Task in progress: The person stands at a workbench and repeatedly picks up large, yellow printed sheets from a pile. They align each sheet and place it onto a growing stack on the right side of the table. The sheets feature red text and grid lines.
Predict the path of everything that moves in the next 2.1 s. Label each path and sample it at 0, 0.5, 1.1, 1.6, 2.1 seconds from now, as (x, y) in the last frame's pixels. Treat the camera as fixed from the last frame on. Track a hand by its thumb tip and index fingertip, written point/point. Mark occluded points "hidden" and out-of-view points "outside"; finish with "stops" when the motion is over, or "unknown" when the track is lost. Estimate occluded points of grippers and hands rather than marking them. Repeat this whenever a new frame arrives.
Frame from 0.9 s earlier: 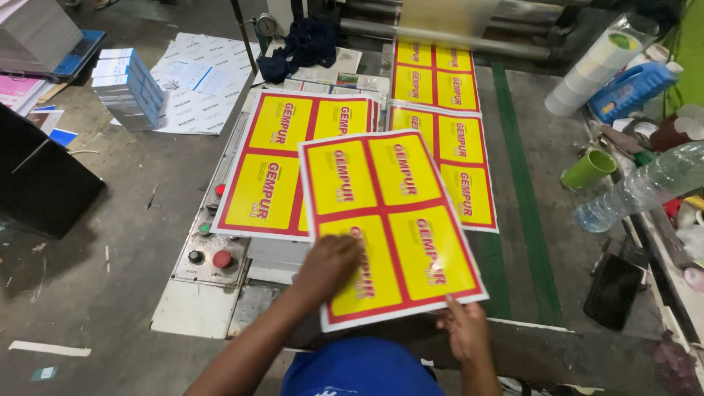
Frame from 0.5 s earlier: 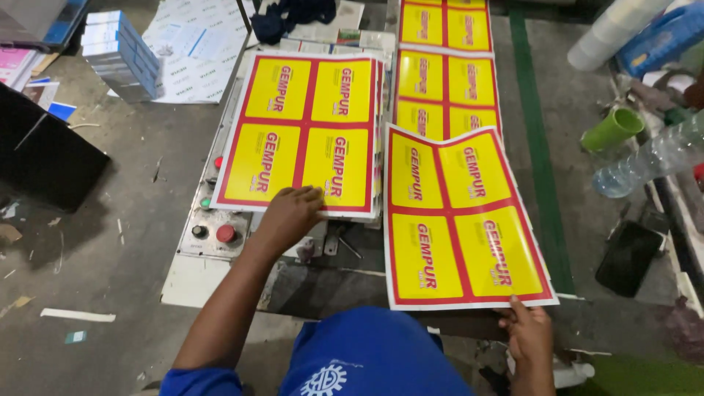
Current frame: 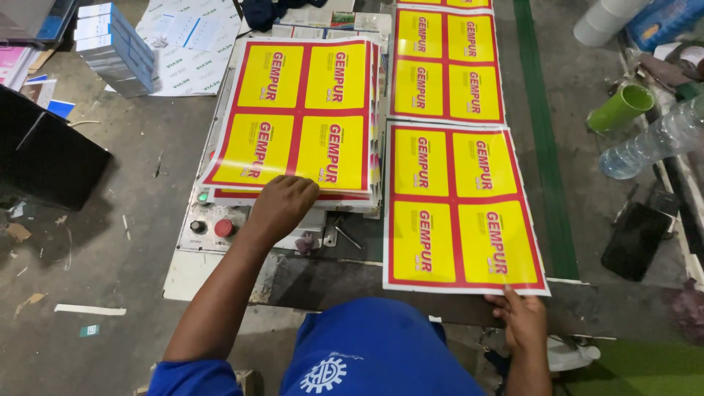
yellow and red printed sheet: (458, 205) (449, 166) (431, 119) stops
yellow and red printed sheet: (298, 114) (294, 112) (289, 116) (330, 124) (397, 149)
yellow and red printed sheet: hidden (330, 170) (330, 170) (256, 104) (298, 143)
left hand: (309, 199)/(312, 192) (298, 180)/(294, 178) (277, 158)/(273, 159) (356, 223)/(357, 212) (359, 237)/(365, 219)
right hand: (508, 287)/(507, 281) (498, 244)/(491, 243) (466, 253)/(464, 241) (391, 225)/(385, 211) (455, 230)/(461, 221)

